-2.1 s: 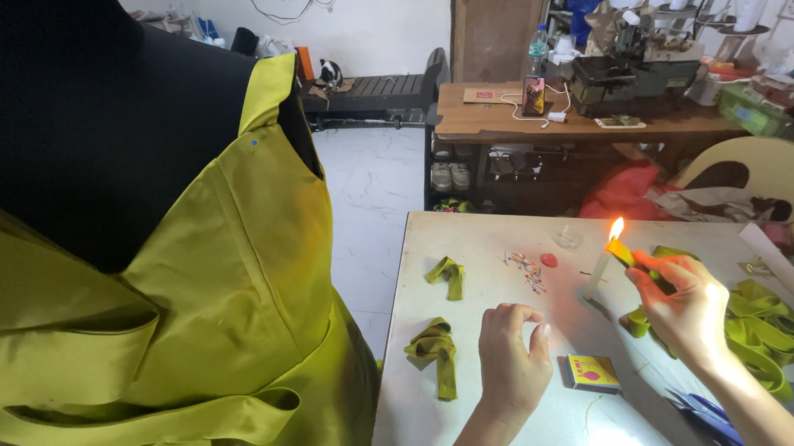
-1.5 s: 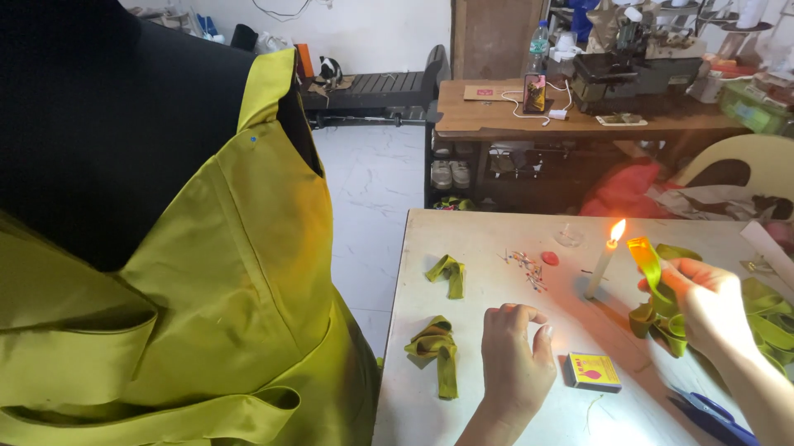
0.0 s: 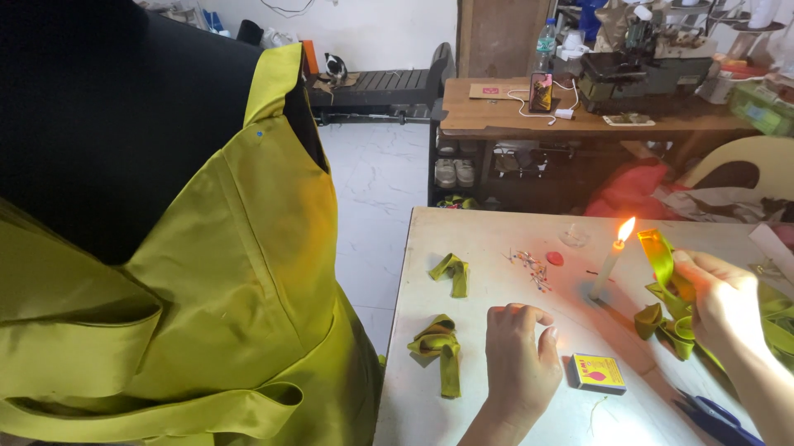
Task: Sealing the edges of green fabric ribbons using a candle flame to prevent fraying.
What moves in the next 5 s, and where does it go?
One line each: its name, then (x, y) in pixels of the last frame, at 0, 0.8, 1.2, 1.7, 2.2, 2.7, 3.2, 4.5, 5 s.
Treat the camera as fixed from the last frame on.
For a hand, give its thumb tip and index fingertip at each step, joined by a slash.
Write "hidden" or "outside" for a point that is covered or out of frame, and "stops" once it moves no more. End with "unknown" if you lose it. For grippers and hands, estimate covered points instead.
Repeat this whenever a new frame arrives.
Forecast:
yellow matchbox: (598, 373) (598, 373) (598, 373) (598, 373) (598, 373) (598, 373) (598, 373) (600, 342) (592, 339)
green fabric ribbon: (660, 259) (650, 255) (654, 251) (635, 278) (642, 272) (644, 284) (559, 320) (576, 348) (567, 349)
left hand: (549, 331)/(547, 326) (553, 333)/(550, 328) (553, 335)/(550, 329) (551, 335)/(551, 331) (553, 338)/(551, 332) (566, 328)/(568, 330) (552, 317)/(560, 327) (568, 350)/(564, 359) (571, 348)/(566, 360)
right hand: (676, 262)/(664, 270) (652, 269)/(661, 247) (654, 266)/(667, 245) (650, 269)/(649, 260) (649, 274)/(637, 273) (649, 291)/(632, 288) (585, 370)/(574, 330) (607, 354)/(597, 318) (593, 365)/(592, 311)

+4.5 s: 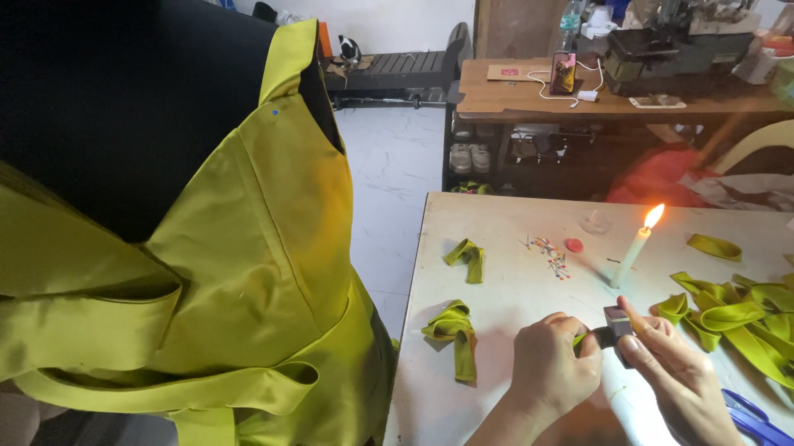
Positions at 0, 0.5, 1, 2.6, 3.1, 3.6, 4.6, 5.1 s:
yellow matchbox: (622, 332) (614, 329) (617, 329) (625, 366) stops
green fabric ribbon: (595, 338) (586, 339) (590, 335) (610, 345) hidden hidden hidden hidden
green fabric ribbon: (458, 331) (458, 331) (458, 331) (458, 331) (475, 313) (491, 296) (612, 349) (703, 273)
left hand: (588, 339)/(582, 349) (591, 338)/(585, 350) (584, 333)/(581, 344) (622, 350)/(613, 351) (454, 307)/(450, 299) (466, 303)/(476, 294) (593, 330)/(592, 309) (559, 311)/(550, 271)
right hand: (629, 345)/(619, 308) (614, 355)/(615, 301) (615, 351)/(623, 298) (644, 347)/(642, 338) unknown

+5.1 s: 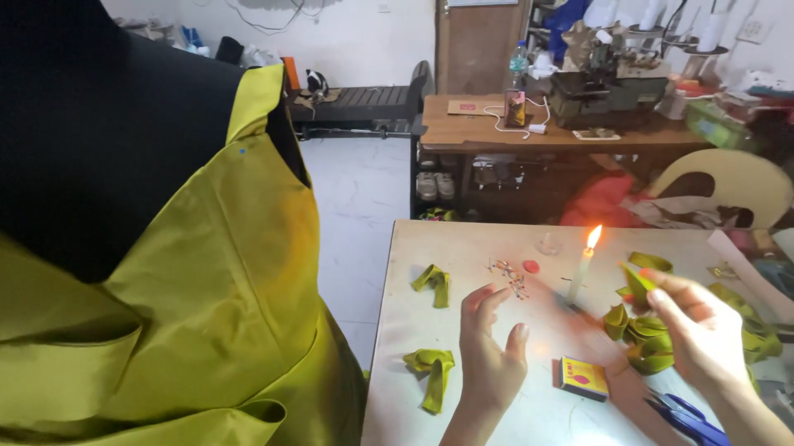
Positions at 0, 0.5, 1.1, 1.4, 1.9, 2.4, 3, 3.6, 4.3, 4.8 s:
green fabric ribbon: (640, 286) (624, 257) (612, 259) (601, 262) (615, 257) (634, 266) (620, 265) (605, 270) (622, 259) (614, 260)
right hand: (650, 295)/(646, 274) (631, 271)/(636, 254) (621, 273)/(625, 257) (611, 277)/(615, 260) (626, 273)/(628, 255) (655, 273)/(643, 273) (635, 267)/(633, 270) (621, 268)/(610, 275) (644, 262)/(636, 272) (639, 258)/(636, 264)

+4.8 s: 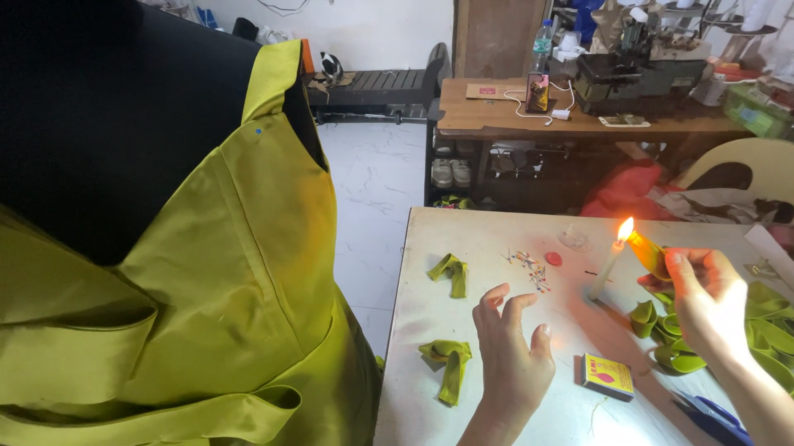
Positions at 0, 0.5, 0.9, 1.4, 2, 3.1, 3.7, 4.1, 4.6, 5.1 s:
yellow matchbox: (608, 377) (608, 377) (608, 377) (608, 377) (617, 345) (616, 341) (625, 342) (609, 374) stops
green fabric ribbon: (649, 254) (655, 245) (645, 255) (553, 320) (591, 349) (580, 350) (581, 348) (593, 348) (602, 359) (602, 354)
left hand: (541, 329)/(534, 299) (543, 329)/(536, 300) (557, 335)/(550, 310) (549, 321)/(553, 333) (576, 349)/(578, 356) (569, 347)/(568, 350) (567, 349)/(568, 352) (577, 346)/(578, 352) (589, 354)/(588, 359) (586, 352)/(587, 357)
right hand: (675, 252)/(670, 259) (667, 259)/(673, 252) (655, 267)/(666, 261) (579, 364)/(587, 341) (624, 333)/(592, 324) (621, 351)/(608, 321) (630, 352)/(622, 313) (617, 356)/(606, 345) (616, 354)/(612, 365) (616, 355)/(609, 365)

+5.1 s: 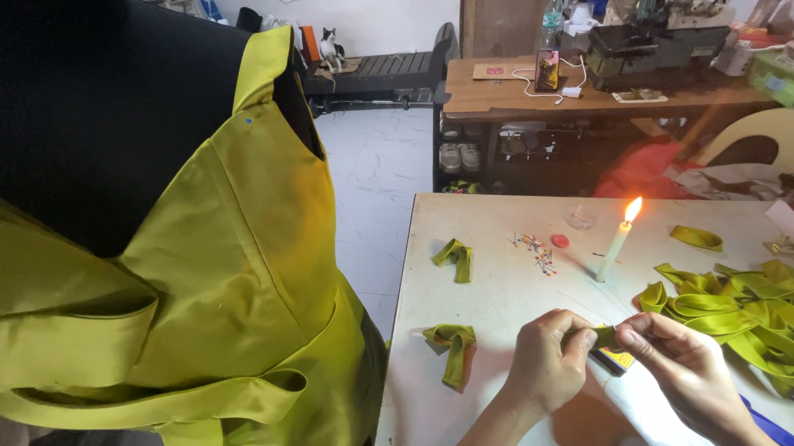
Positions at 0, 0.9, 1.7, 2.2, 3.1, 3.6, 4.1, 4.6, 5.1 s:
green fabric ribbon: (445, 336) (445, 336) (467, 322) (479, 314) (597, 319) (662, 233) (651, 230) (635, 236) (650, 226)
green fabric ribbon: (454, 367) (454, 367) (454, 367) (472, 385) (482, 392) stops
left hand: (588, 334)/(590, 339) (598, 335)/(599, 342) (453, 285)/(448, 288) (454, 320)/(462, 315) (589, 331)/(578, 327) (561, 324)/(551, 298) stops

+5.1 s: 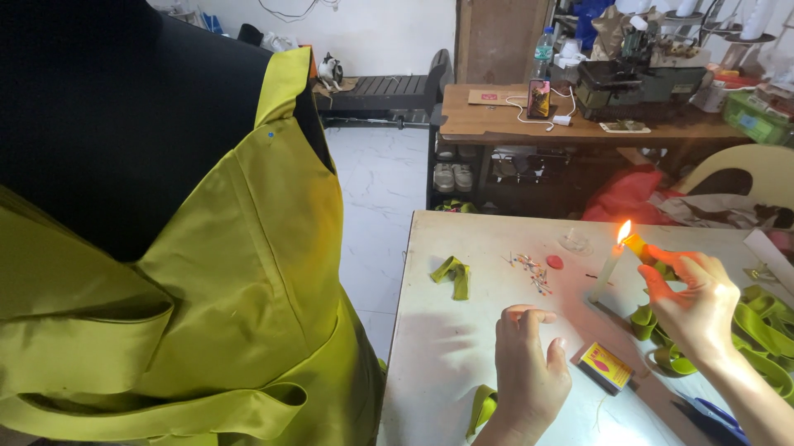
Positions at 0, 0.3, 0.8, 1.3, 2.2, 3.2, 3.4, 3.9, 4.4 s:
green fabric ribbon: (643, 249) (650, 251) (652, 276) (645, 267) (640, 265) (648, 253) (646, 253) (644, 246) (592, 327)
left hand: (557, 344)/(550, 320) (557, 344)/(551, 322) (557, 348)/(551, 326) (558, 349)/(551, 326) (561, 351)/(554, 326) (560, 353)/(554, 328) (560, 352)/(555, 329) (562, 351)/(556, 327) (596, 345)/(605, 350)
right hand: (648, 266)/(652, 249) (653, 268)/(660, 254) (660, 274)/(651, 276) (652, 267)/(654, 275) (649, 266)/(651, 274) (665, 258)/(673, 260) (665, 258)/(672, 261) (669, 261)/(665, 264) (610, 338)/(616, 341)

